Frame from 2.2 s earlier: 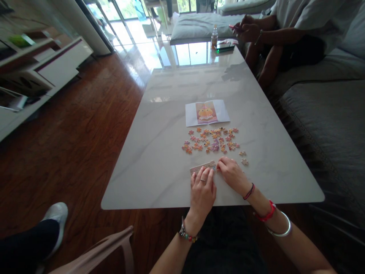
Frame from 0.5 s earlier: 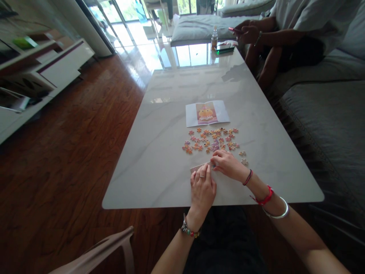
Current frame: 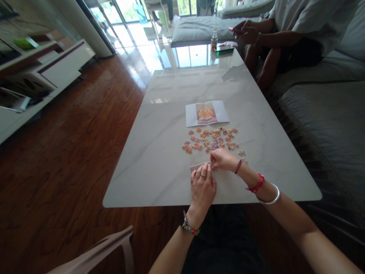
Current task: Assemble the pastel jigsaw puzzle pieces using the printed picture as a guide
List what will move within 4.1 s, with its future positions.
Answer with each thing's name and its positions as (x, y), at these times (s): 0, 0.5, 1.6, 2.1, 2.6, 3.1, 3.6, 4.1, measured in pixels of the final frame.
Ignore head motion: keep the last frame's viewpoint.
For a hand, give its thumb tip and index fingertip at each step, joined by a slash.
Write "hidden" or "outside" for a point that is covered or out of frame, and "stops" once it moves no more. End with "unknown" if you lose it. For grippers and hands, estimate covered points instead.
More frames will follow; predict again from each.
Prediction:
pale pastel puzzle piece: (212, 163) (215, 163) (215, 162) (224, 159) (214, 161) stops
right hand: (213, 168)/(212, 164) (216, 158)/(215, 158) (216, 163)/(213, 161) (229, 160)/(224, 158) (216, 159)/(216, 161) (248, 155)/(245, 154) (246, 156)/(245, 157) (250, 159)/(249, 155)

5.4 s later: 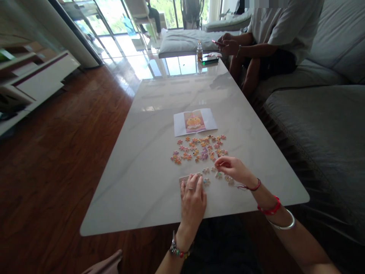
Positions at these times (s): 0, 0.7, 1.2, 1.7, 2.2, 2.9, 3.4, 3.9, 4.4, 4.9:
peach puzzle edge piece: (216, 167) (204, 173) (201, 175) (201, 174) (203, 174) (203, 174) (228, 164) stops
cream puzzle edge piece: (238, 169) (238, 169) (238, 169) (238, 169) (238, 169) (238, 169) (238, 168) (237, 168) (203, 173) (204, 173)
right hand: (218, 168)/(215, 167) (206, 174)/(203, 173) (205, 177)/(200, 177) (203, 176)/(201, 176) (205, 176)/(203, 176) (202, 177)/(201, 175) (230, 164)/(228, 162) (237, 171)/(234, 167) (204, 172)/(202, 170) (205, 172)/(205, 172)

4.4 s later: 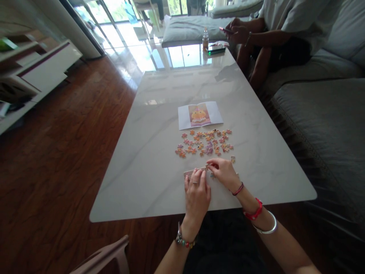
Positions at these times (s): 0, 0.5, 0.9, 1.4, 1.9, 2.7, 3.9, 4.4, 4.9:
assembled puzzle strip: (194, 174) (194, 174) (194, 174) (194, 174) (194, 174) (194, 174) (190, 175) (186, 176) (186, 176)
cream puzzle edge piece: (208, 167) (209, 167) (208, 168) (207, 167) (217, 161) (219, 163) stops
pale green puzzle piece: (222, 168) (222, 168) (222, 168) (222, 168) (222, 168) (222, 168) (215, 167) (205, 167) (205, 168)
left hand: (205, 184)/(206, 171) (205, 184)/(206, 171) (205, 184)/(206, 171) (206, 184)/(207, 171) (205, 184)/(207, 171) (205, 185)/(207, 174) (199, 190)/(202, 179) (195, 188)/(197, 178) (196, 189)/(199, 179)
right hand: (209, 166)/(206, 164) (210, 166)/(209, 166) (209, 168)/(208, 169) (209, 168)/(207, 167) (218, 162)/(217, 163) (233, 171)/(232, 170) (216, 171)/(214, 169) (205, 165)/(203, 167) (215, 180)/(215, 180)

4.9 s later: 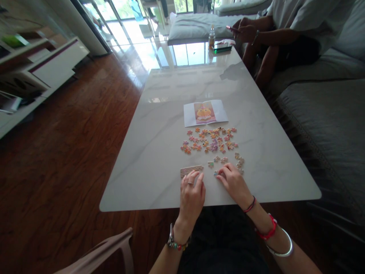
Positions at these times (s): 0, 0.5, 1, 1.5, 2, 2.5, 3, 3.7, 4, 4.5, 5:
pale blue puzzle piece: (216, 174) (210, 173) (208, 172) (208, 170) (195, 169) (195, 169) (195, 169) (195, 169) (208, 169) stops
left hand: (201, 184)/(204, 174) (208, 177)/(210, 175) (204, 176)/(207, 172) (206, 175)/(209, 172) (200, 135)/(203, 127) (199, 116)/(202, 111) (200, 118)/(203, 113) (205, 174)/(206, 167) (208, 177)/(209, 174) (208, 174)/(206, 170) (209, 174)/(204, 168)
right hand: (220, 176)/(220, 176) (214, 173)/(210, 170) (215, 169)/(213, 168) (215, 165)/(212, 166) (224, 114)/(221, 117) (222, 107)/(219, 110) (222, 110)/(220, 113) (224, 161)/(221, 162) (214, 168)/(211, 164) (214, 166)/(212, 165) (222, 162)/(217, 159)

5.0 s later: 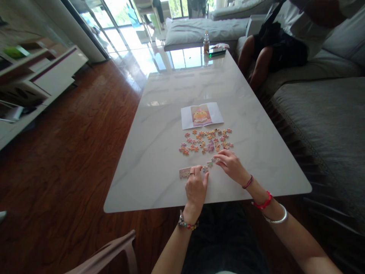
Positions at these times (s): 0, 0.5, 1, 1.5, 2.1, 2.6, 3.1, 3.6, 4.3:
left hand: (206, 174)/(201, 169) (204, 171)/(201, 164) (199, 120)/(194, 114) (197, 113)/(192, 107) (195, 110)/(191, 105) (196, 158)/(195, 152) (204, 176)/(201, 167) (202, 172)/(206, 171) (203, 172)/(205, 171)
right hand: (217, 162)/(213, 160) (245, 154)/(241, 153) (222, 114)/(219, 116) (219, 109)/(215, 111) (218, 106)/(215, 108) (217, 147)/(215, 148) (231, 170)/(227, 169) (228, 166)/(223, 165) (219, 163)/(214, 162)

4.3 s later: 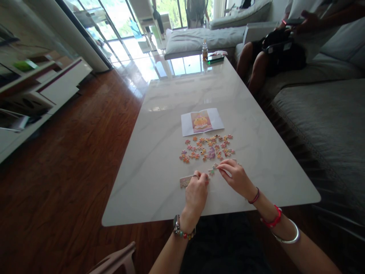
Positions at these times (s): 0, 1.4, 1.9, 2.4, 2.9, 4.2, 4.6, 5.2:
left hand: (205, 181)/(207, 180) (209, 196)/(207, 185) (212, 195)/(209, 181) (210, 196)/(207, 181) (211, 193)/(206, 179) (211, 195)/(208, 181) (204, 191)/(201, 179) (203, 188)/(204, 177)
right hand: (221, 171)/(216, 170) (234, 167)/(231, 165) (216, 165)/(215, 168) (206, 171)/(202, 175) (204, 173)/(202, 176) (211, 178)/(211, 178) (210, 177)/(211, 178) (207, 175)/(209, 175)

